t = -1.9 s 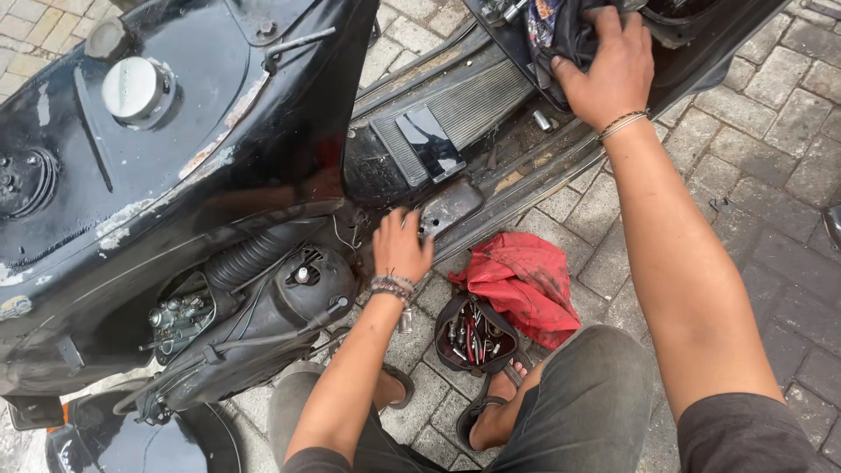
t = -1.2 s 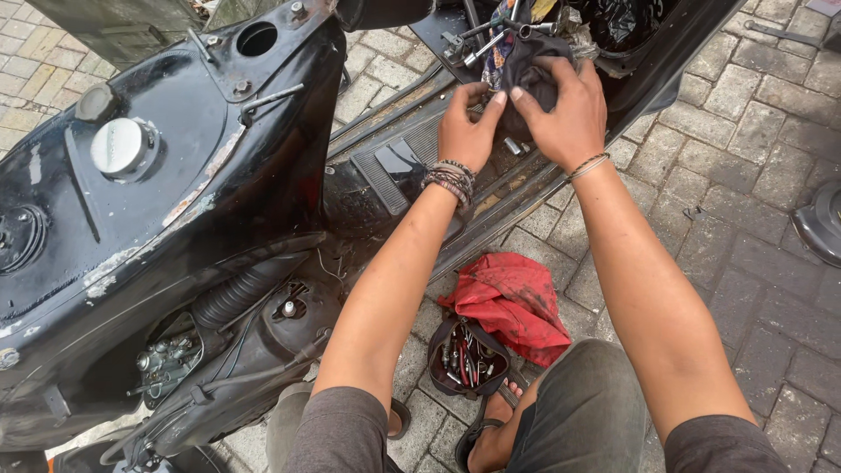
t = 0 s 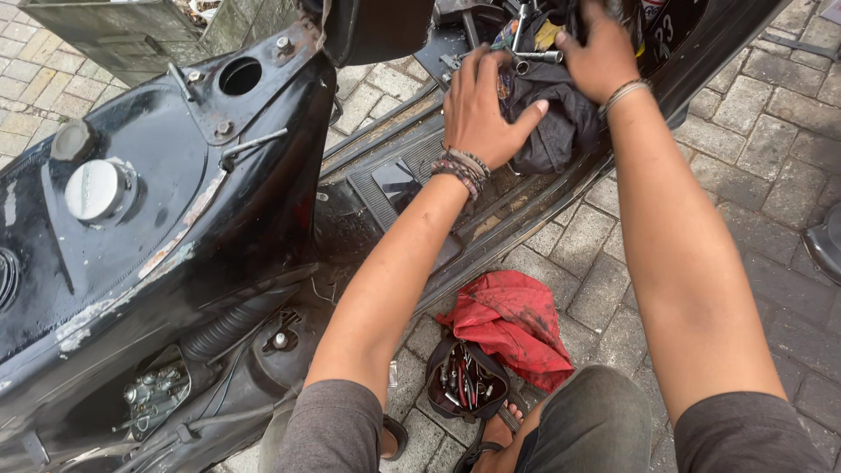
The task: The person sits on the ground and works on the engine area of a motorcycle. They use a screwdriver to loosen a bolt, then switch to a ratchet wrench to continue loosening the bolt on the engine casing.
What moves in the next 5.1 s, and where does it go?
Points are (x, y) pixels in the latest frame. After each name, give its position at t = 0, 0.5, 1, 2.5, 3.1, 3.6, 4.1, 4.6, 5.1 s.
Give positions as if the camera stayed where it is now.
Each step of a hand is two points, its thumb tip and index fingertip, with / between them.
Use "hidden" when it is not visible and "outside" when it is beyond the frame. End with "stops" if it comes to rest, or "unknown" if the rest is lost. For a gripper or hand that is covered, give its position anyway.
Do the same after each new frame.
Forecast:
bottle wrapped in black plastic bag: hidden outside (566, 14) (536, 266) (564, 269) (545, 280) stops
red cloth bag: (513, 323) (513, 323) (513, 323) (509, 317) (517, 317) (505, 309) (505, 309) (505, 317) (493, 315)
black open tool pouch: (467, 380) (467, 380) (467, 380) (467, 380) (467, 380) (459, 365) (457, 366) (445, 370) (425, 368)
left hand: (541, 103)/(509, 60) (583, 22)/outside (471, 101)/(466, 98) (508, 267)/(501, 261) (479, 325)/(476, 317) (439, 367)/(432, 363) (420, 397)/(426, 380) (418, 400)/(414, 391) (413, 416)/(409, 409)
right hand: (559, 36)/outside (576, 30)/(579, 25) (535, 77)/outside (548, 296)/(566, 263) (573, 292)/(597, 275) (563, 295)/(587, 297) (491, 380)/(491, 366) (476, 384)/(475, 374) (434, 406)/(435, 402)

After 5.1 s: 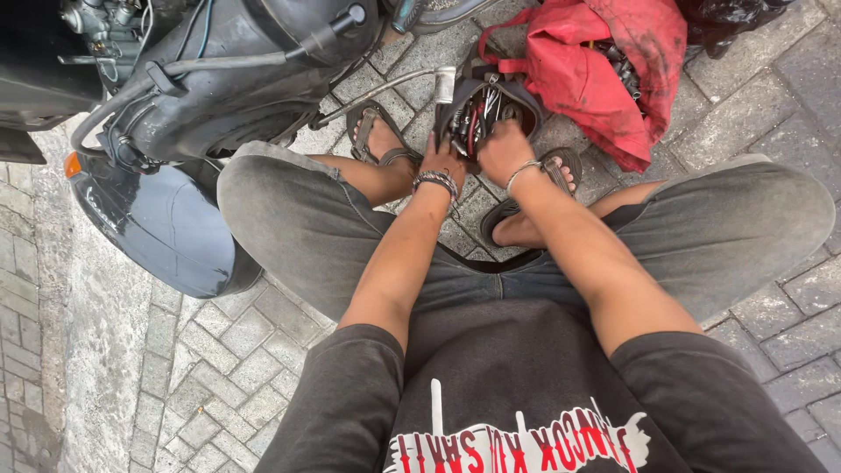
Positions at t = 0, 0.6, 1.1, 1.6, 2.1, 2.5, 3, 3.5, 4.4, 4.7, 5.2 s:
black open tool pouch: (486, 113) (492, 119) (461, 131) stops
metal socket wrench: hidden hidden (493, 76) (432, 16) outside outside outside outside outside outside outside
left hand: (463, 164)/(457, 157) (433, 189)/(425, 186) (333, 90)/(309, 35) (362, 146)/(335, 122) (220, 57)/(197, 43) (218, 24)/(195, 20) (223, 24)/(197, 17) outside outside (167, 17)/outside outside
right hand: (488, 157)/(489, 155) (455, 159)/(467, 161) (493, 58)/(498, 62) outside outside outside outside outside outside outside outside

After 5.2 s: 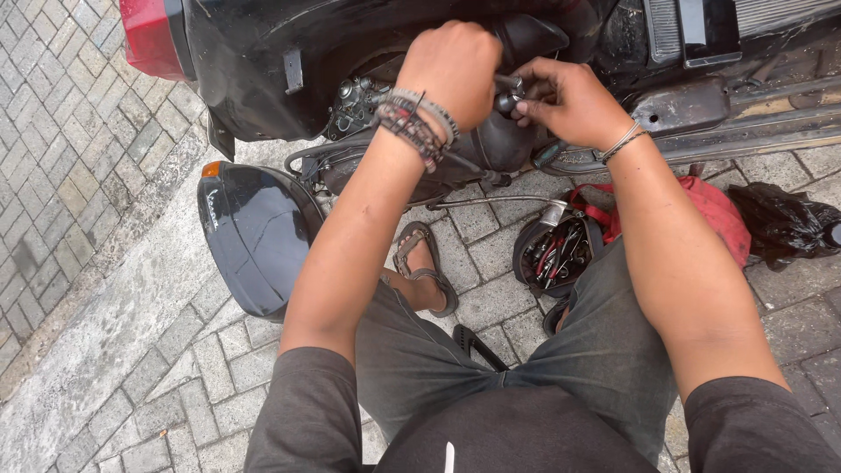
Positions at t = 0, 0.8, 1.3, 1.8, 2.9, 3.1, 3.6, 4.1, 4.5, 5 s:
metal socket wrench: (505, 85) (528, 107) (523, 114) (520, 123) (522, 124) (529, 115) (540, 121) (527, 120) (541, 119) (535, 116)
left hand: (483, 73)/(480, 69) (530, 134)/(528, 136) (524, 131)/(534, 141) (523, 123)/(540, 143) (504, 128)/(487, 140) (533, 72)/(544, 62) (540, 124)/(555, 91) (539, 131)/(553, 97) (550, 127)/(552, 99) (531, 131)/(547, 100)
right hand: (518, 109)/(511, 89) (521, 109)/(522, 89) (534, 88)/(515, 88) (532, 84)/(510, 84) (516, 119)/(519, 113) (525, 114)/(521, 113) (525, 155)/(545, 138) (459, 227)/(482, 211) (520, 231)/(541, 212) (507, 231)/(521, 210)

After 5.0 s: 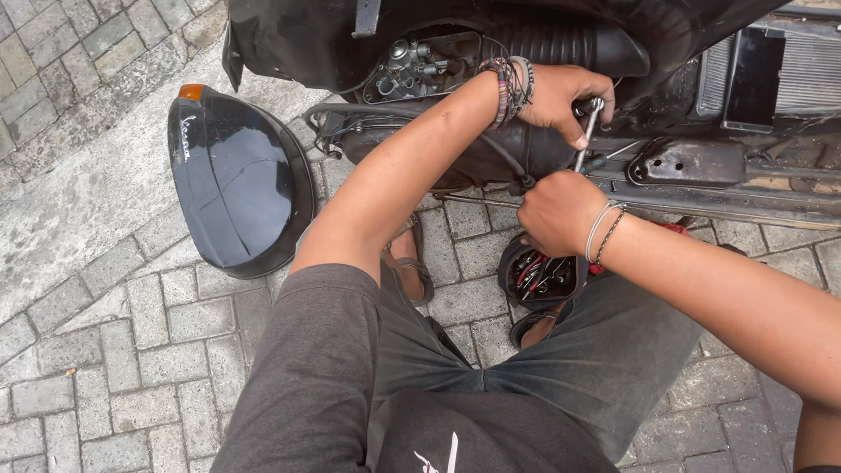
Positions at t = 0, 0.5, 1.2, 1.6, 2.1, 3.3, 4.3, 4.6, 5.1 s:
metal socket wrench: (587, 134) (581, 139) (583, 144) (581, 144) (579, 150) (600, 152) (581, 149) (595, 134) (591, 113)
left hand: (580, 148)/(604, 122) (578, 153)/(595, 122) (577, 156)/(597, 126) (577, 156)/(596, 125) (576, 158)/(596, 129) (598, 160)/(619, 126) (582, 135)/(601, 119) (579, 121)/(619, 114) (576, 121)/(606, 100)
right hand: (525, 240)/(543, 223) (476, 255)/(497, 227) (478, 272)/(508, 242) (458, 257)/(484, 230) (435, 284)/(462, 252) (478, 287)/(495, 256) (519, 315)/(540, 299) (576, 159)/(617, 119) (613, 132)/(597, 104)

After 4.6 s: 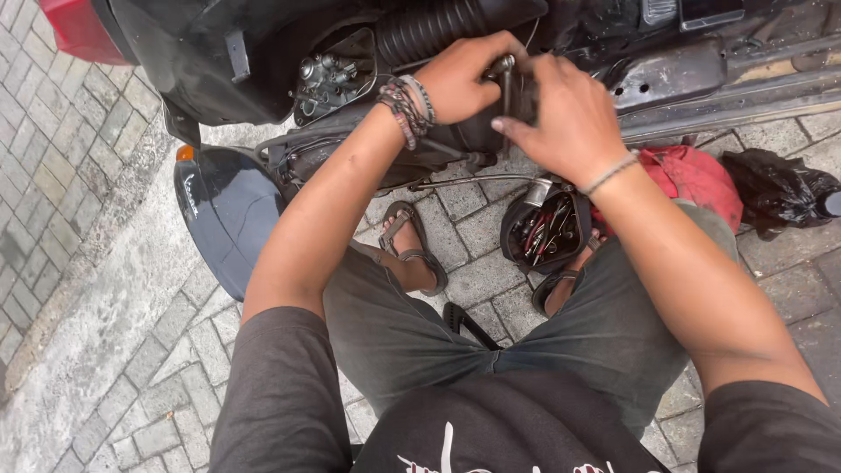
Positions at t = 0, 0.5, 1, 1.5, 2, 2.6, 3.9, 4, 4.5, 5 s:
metal socket wrench: (507, 95) (497, 74) (509, 62) (539, 39) hidden hidden (519, 58) (516, 64) (500, 78) (513, 78)
left hand: (486, 87)/(524, 66) (488, 85)/(508, 55) (474, 91)/(489, 46) (507, 51)/(515, 51) (507, 57)/(512, 60) (506, 64)/(511, 68) (498, 69)/(506, 72) (488, 81)/(494, 76) (463, 130)/(443, 77) (485, 93)/(469, 82)
right hand: (497, 126)/(528, 70) (523, 87)/(497, 63) (491, 59)/(518, 60) (536, 47)/(543, 40) (544, 51)/(556, 44) (533, 59)/(551, 51) (497, 80)/(522, 64) (498, 82)/(527, 67) (486, 86)/(506, 79) (506, 96)/(506, 68)

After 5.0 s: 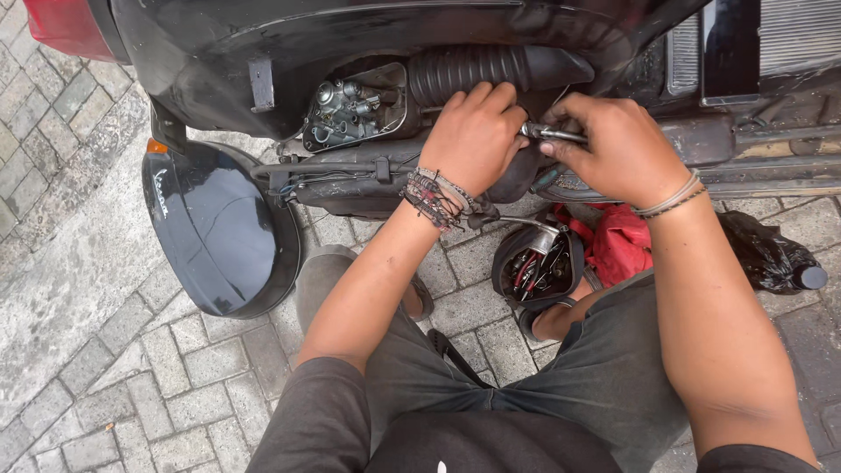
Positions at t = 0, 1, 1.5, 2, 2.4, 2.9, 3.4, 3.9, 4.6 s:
metal socket wrench: (557, 134) (538, 126) (550, 134) (531, 130) (537, 129) (536, 127) (542, 132) (550, 129) (562, 125)
left hand: (524, 143)/(510, 130) (509, 143)/(511, 130) (476, 104)/(497, 88) (480, 109)/(501, 94) (481, 116)/(503, 101) (485, 112)/(507, 96) (506, 140)/(524, 110) (504, 129)/(513, 124) (517, 128)/(520, 129)
right hand: (548, 151)/(551, 122) (523, 138)/(538, 118) (528, 134)/(552, 135) (526, 138)/(541, 135) (519, 136)/(534, 124) (528, 129)/(551, 153) (533, 142)/(555, 143) (530, 130)/(572, 133) (546, 127)/(578, 147)

